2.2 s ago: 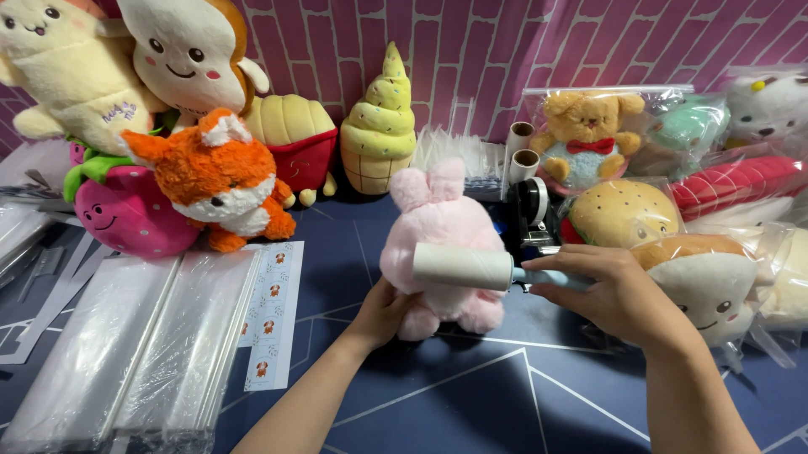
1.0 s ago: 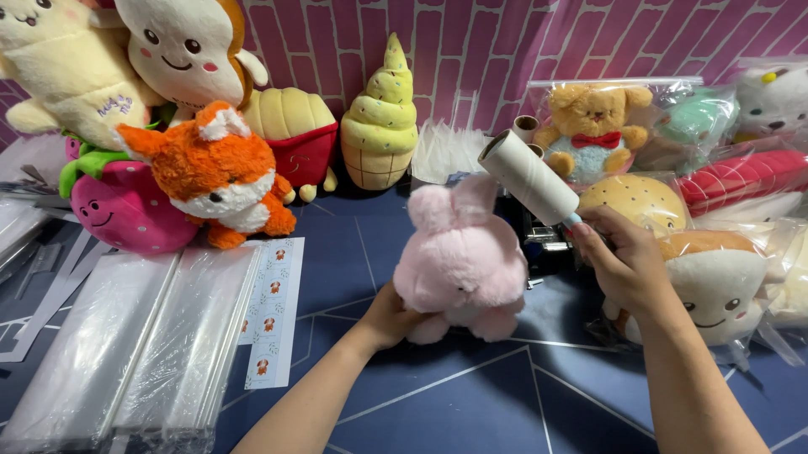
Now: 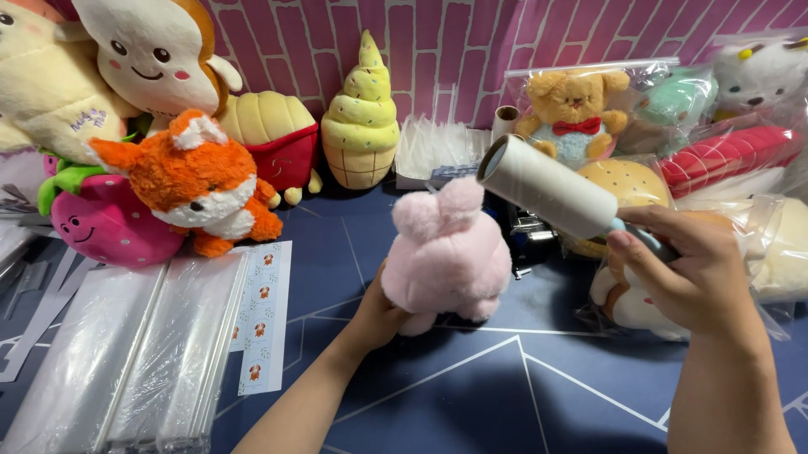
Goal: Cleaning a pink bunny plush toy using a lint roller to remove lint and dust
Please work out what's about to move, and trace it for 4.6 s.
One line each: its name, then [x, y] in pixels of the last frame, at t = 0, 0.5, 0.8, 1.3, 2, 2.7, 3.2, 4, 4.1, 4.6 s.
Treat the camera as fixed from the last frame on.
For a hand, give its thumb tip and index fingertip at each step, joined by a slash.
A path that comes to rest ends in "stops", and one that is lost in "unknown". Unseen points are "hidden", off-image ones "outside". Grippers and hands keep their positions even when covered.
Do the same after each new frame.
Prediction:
pink bunny plush toy: [446, 259] [450, 265] [463, 278] [461, 276] [410, 235] [409, 241] [412, 234] [410, 230] stops
lint roller with light blue handle: [568, 199] [555, 183] [492, 272] [561, 190] [473, 223] [481, 215] [478, 291] [437, 307] [432, 327] [497, 276]
left hand: [424, 302]/[412, 257] [423, 298]/[415, 259] [437, 310]/[436, 273] [429, 309]/[422, 267] [411, 280]/[401, 256] [408, 284]/[395, 252] [394, 265]/[385, 240] [383, 265]/[384, 242] [385, 263]/[385, 239] [391, 266]/[384, 240]
right hand: [612, 238]/[610, 228] [589, 218]/[598, 208] [547, 290]/[540, 270] [601, 227]/[613, 217] [495, 253]/[502, 260] [501, 244]/[506, 250] [508, 295]/[510, 285] [473, 319]/[482, 317] [467, 335]/[480, 330] [523, 289]/[525, 285]

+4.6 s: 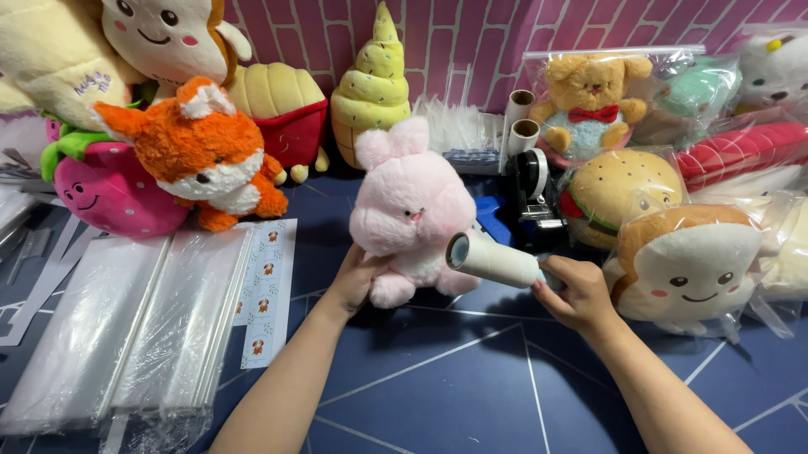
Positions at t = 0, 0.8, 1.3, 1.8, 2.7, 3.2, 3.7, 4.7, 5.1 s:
pink bunny plush toy: [413, 217] [400, 205] [398, 206] [403, 209] [408, 208] [407, 209] [370, 220] [382, 219] [383, 221]
lint roller with light blue handle: [505, 265] [485, 264] [474, 260] [462, 279] [488, 248] [452, 285] [469, 237] [463, 244] [467, 252]
left hand: [399, 251]/[392, 224] [384, 243]/[375, 218] [394, 249]/[379, 220] [389, 247]/[383, 223] [392, 241]/[386, 221] [392, 245]/[386, 223] [416, 259]/[393, 233] [343, 239]/[385, 219] [325, 234]/[375, 209]
right hand: [530, 280]/[533, 276] [513, 277]/[531, 276] [506, 279]/[513, 271] [495, 288]/[508, 283] [518, 265]/[529, 260] [488, 296]/[496, 296] [496, 281]/[493, 258] [489, 282]/[484, 264] [498, 286]/[489, 270]

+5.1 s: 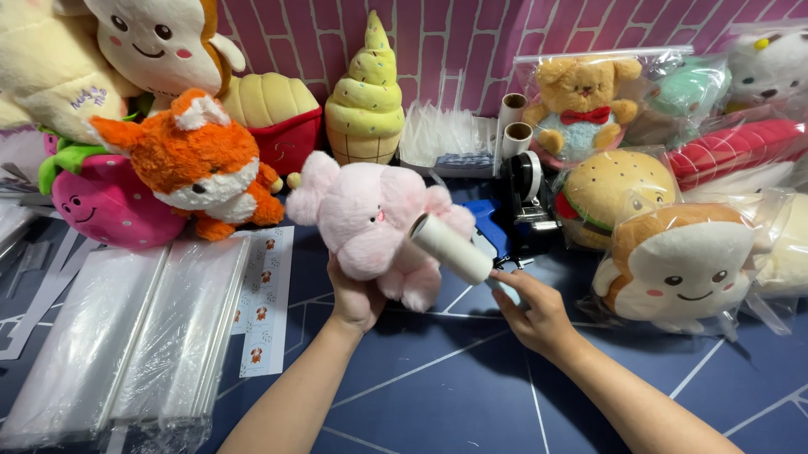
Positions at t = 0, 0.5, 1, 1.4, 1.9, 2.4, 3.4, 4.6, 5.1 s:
pink bunny plush toy: [379, 227] [373, 225] [373, 225] [371, 225] [371, 223] [372, 226] [374, 224] [396, 230] [416, 259]
lint roller with light blue handle: [463, 256] [442, 273] [452, 257] [469, 258] [443, 269] [493, 240] [498, 234] [521, 225] [492, 242]
left hand: [321, 241]/[371, 215] [323, 240]/[365, 219] [319, 235]/[363, 214] [311, 232]/[362, 212] [317, 234]/[371, 218] [305, 230]/[367, 206] [311, 221]/[364, 200] [342, 249]/[369, 229] [338, 250]/[380, 236]
right hand: [495, 289]/[486, 273] [475, 300]/[466, 288] [479, 292]/[470, 276] [501, 290]/[492, 274] [476, 300]/[466, 286] [518, 283]/[513, 264] [521, 276]/[510, 258] [533, 278]/[534, 258] [516, 284]/[516, 262]

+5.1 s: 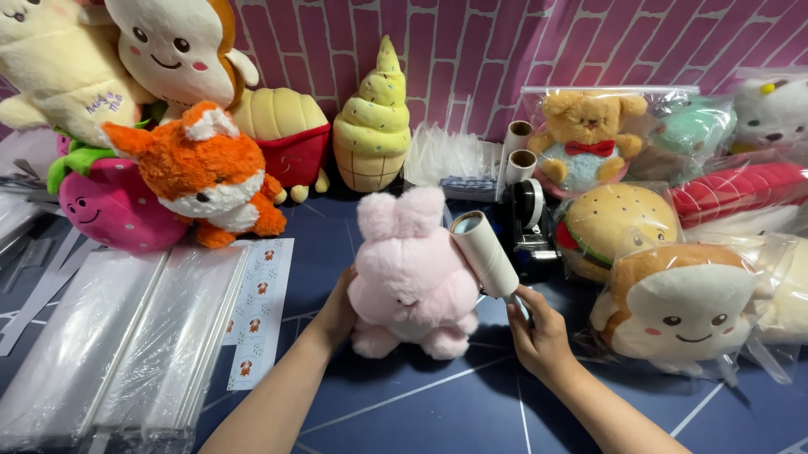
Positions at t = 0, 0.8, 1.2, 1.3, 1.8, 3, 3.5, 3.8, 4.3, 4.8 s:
pink bunny plush toy: [413, 277] [419, 266] [423, 268] [422, 268] [420, 272] [418, 254] [426, 257] [431, 268] [449, 290] [450, 270]
lint roller with light blue handle: [491, 265] [495, 274] [521, 247] [521, 282] [498, 283] [483, 302] [502, 253] [524, 221] [478, 253] [466, 341]
left hand: [336, 264]/[379, 251] [419, 312]/[413, 272] [419, 310]/[405, 266] [420, 310]/[403, 267] [435, 314]/[421, 275] [424, 303]/[416, 270] [413, 301]/[410, 268] [419, 310]/[415, 268] [434, 319]/[429, 271] [432, 313]/[429, 270]
right hand: [512, 309]/[514, 286] [514, 301]/[510, 301] [533, 289]/[525, 290] [535, 305]/[524, 301] [518, 306]/[513, 299] [513, 318]/[511, 298] [523, 287]/[527, 271] [570, 274]/[565, 248] [538, 297]/[533, 271] [527, 352]/[500, 327]

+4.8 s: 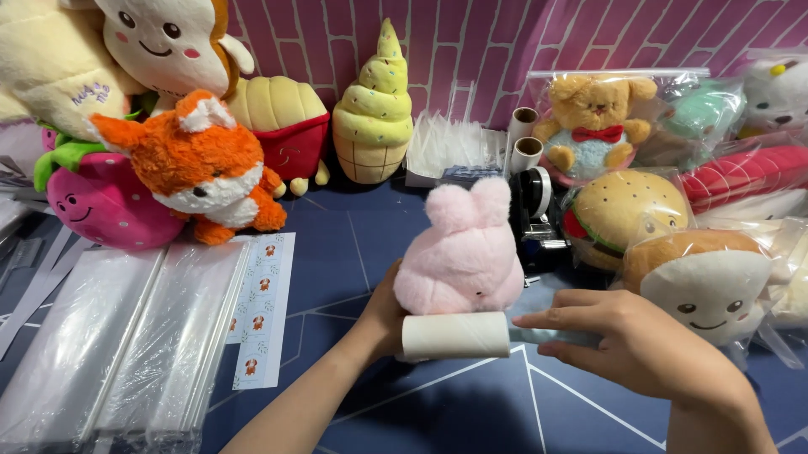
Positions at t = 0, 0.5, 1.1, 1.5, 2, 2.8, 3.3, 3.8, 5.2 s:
pink bunny plush toy: [460, 262] [457, 272] [456, 264] [448, 249] [456, 258] [441, 248] [442, 247] [443, 257] [443, 256]
lint roller with light blue handle: [480, 335] [487, 229] [477, 247] [452, 290] [508, 222] [483, 275] [449, 261] [460, 276] [449, 274]
left hand: [443, 307]/[437, 263] [444, 308]/[429, 267] [448, 305]/[426, 277] [423, 300]/[396, 244] [446, 301]/[411, 244] [434, 299]/[412, 260] [439, 301]/[423, 264] [439, 296]/[424, 273] [428, 299]/[427, 275]
right hand: [543, 344]/[515, 320] [545, 284]/[533, 255] [541, 297]/[528, 266] [522, 323]/[505, 292] [554, 281]/[548, 247] [542, 299]/[525, 271] [505, 283]/[489, 263] [520, 287]/[502, 270] [504, 283]/[499, 268]

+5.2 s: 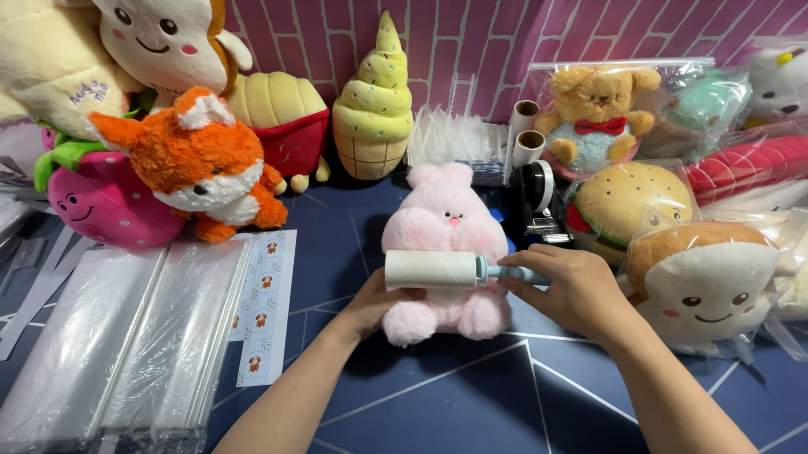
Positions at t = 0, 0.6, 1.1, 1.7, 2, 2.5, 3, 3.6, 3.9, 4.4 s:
pink bunny plush toy: [444, 252] [428, 240] [403, 226] [423, 243] [421, 239] [433, 256] [438, 264] [432, 253] stops
lint roller with light blue handle: [451, 270] [428, 261] [476, 253] [502, 207] [478, 250] [513, 224] [506, 209] [484, 262] [483, 223] [489, 206]
left hand: [429, 296]/[429, 271] [417, 280]/[415, 258] [394, 268]/[388, 238] [405, 290]/[406, 252] [405, 287]/[409, 256] [406, 294]/[410, 269] [413, 293]/[419, 279] [406, 295]/[409, 268] [406, 295]/[415, 272] [409, 296]/[417, 275]
right hand: [506, 278]/[500, 263] [484, 277]/[483, 263] [509, 265]/[510, 252] [528, 237]/[533, 228] [510, 259]/[513, 250] [551, 252]/[552, 235] [542, 240]/[555, 227] [524, 279]/[522, 270] [516, 256]/[518, 251] [514, 244]/[516, 250]

